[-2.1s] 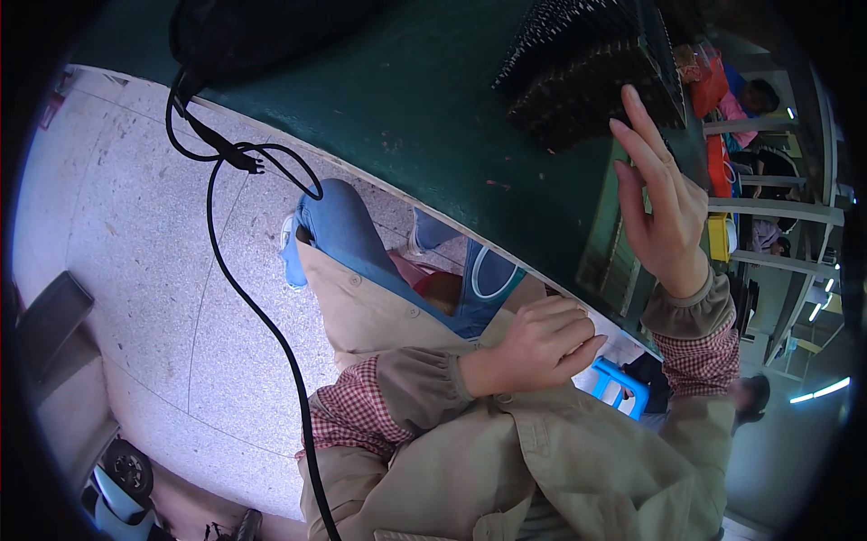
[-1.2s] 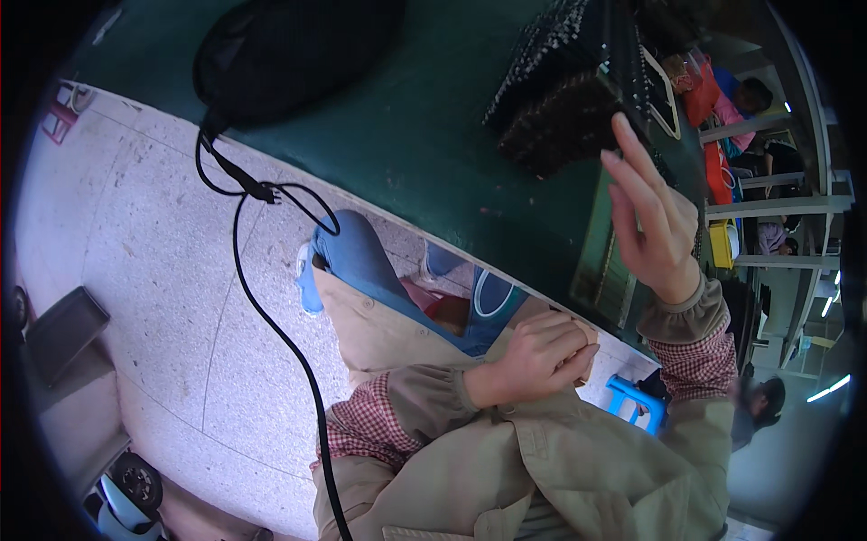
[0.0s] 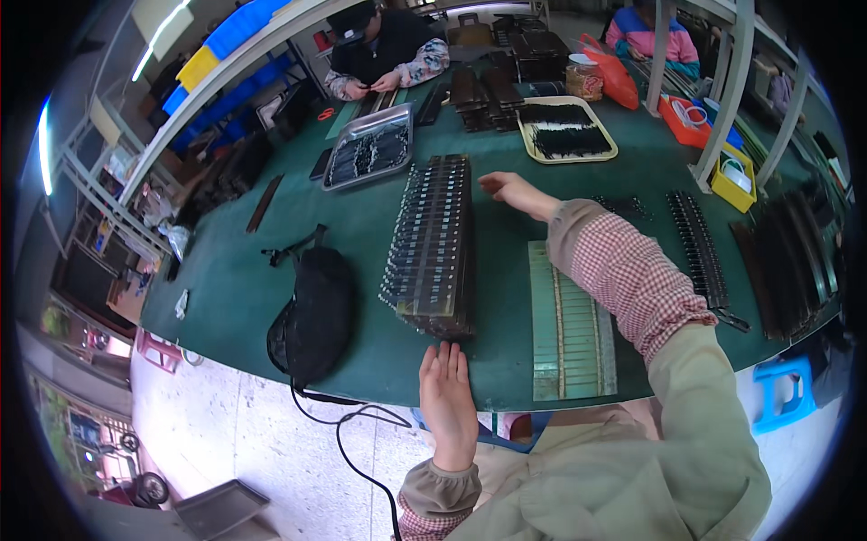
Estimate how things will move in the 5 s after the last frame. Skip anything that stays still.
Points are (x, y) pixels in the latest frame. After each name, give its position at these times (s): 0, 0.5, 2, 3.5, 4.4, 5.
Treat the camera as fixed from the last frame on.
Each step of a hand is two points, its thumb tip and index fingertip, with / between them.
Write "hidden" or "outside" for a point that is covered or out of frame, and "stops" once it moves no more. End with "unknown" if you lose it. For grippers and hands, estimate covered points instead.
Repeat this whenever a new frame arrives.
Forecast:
cream tray of black pins: (566, 131) (558, 130) (561, 109) (235, 289) stops
left hand: (432, 364)/(435, 343) (423, 369)/(426, 352) (367, 353)/(346, 337) (236, 295)/(237, 290) (348, 348)/(357, 334) (408, 357)/(430, 336)
right hand: (493, 195)/(478, 180) (595, 140)/(598, 138) (645, 118)/(632, 117) unknown

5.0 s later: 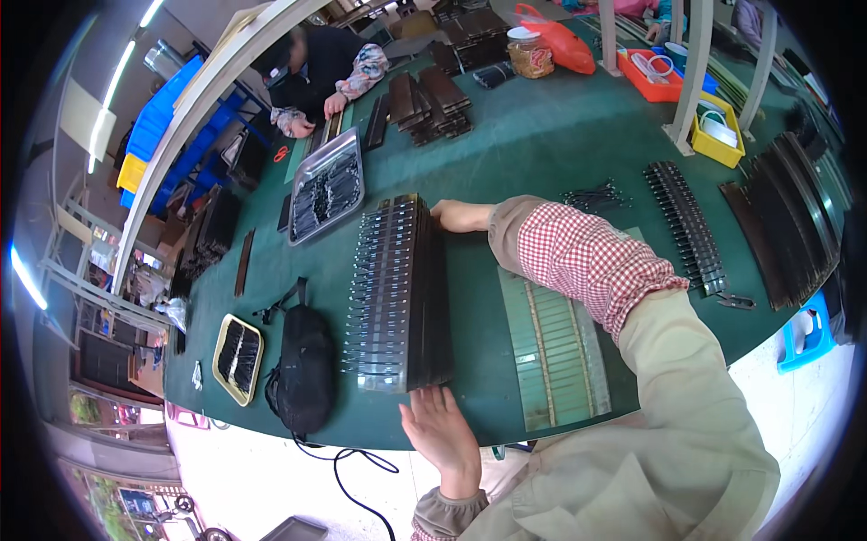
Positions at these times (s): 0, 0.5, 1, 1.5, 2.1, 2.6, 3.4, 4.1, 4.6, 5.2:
tall stack of dark strips with pins: (401, 295) (424, 232) (498, 146) (529, 117) (539, 105) stops
small metal cutter: (736, 302) (736, 302) hidden hidden hidden hidden (745, 318) (755, 296) (766, 305) (766, 305)
left hand: (401, 405)/(419, 378) (381, 319)/(401, 303) (444, 208)/(462, 203) (480, 163)/(487, 165) (498, 146)/(496, 147) (445, 181)/(441, 176) (469, 343)/(475, 329) (638, 359)/(645, 338) (716, 307)/(698, 284) (709, 253)/(707, 254)
right hand: (437, 223)/(428, 229) (492, 183)/(479, 187) (564, 128)/(549, 128) (586, 104)/(575, 98) (594, 103)/(589, 89) (619, 158)/(602, 143) (708, 308)/(707, 295) (756, 295)/(755, 275) (721, 283)/(720, 259) (727, 248)/(715, 237)

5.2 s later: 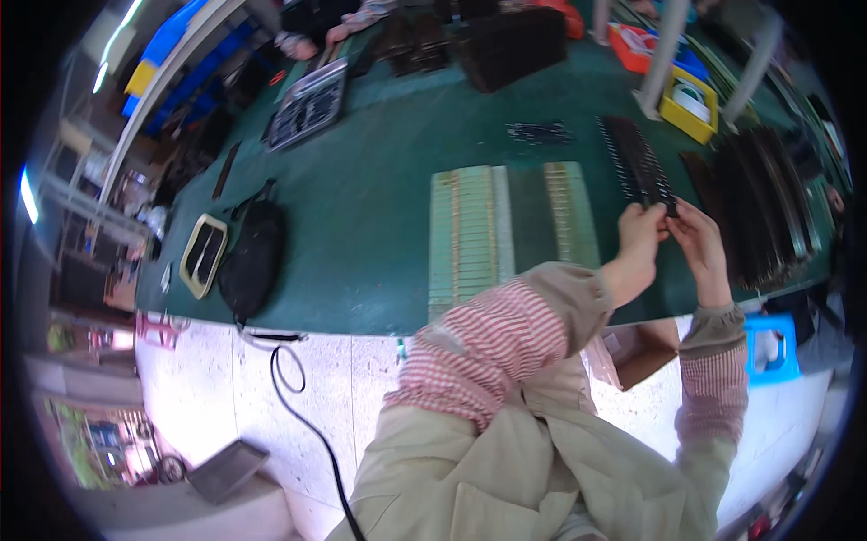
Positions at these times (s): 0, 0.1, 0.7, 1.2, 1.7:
thin stack of dark strips with pins: (638, 164) (640, 164) (395, 147) (328, 209) (326, 212)
left hand: (659, 206)/(658, 207) (657, 200)/(656, 202) (408, 213)/(413, 208) (332, 249)/(339, 246) (325, 273)/(332, 260)
right hand: (683, 209)/(672, 198) (682, 208)/(671, 197) (445, 205)/(443, 184) (353, 236)/(356, 226) (354, 263)/(351, 252)

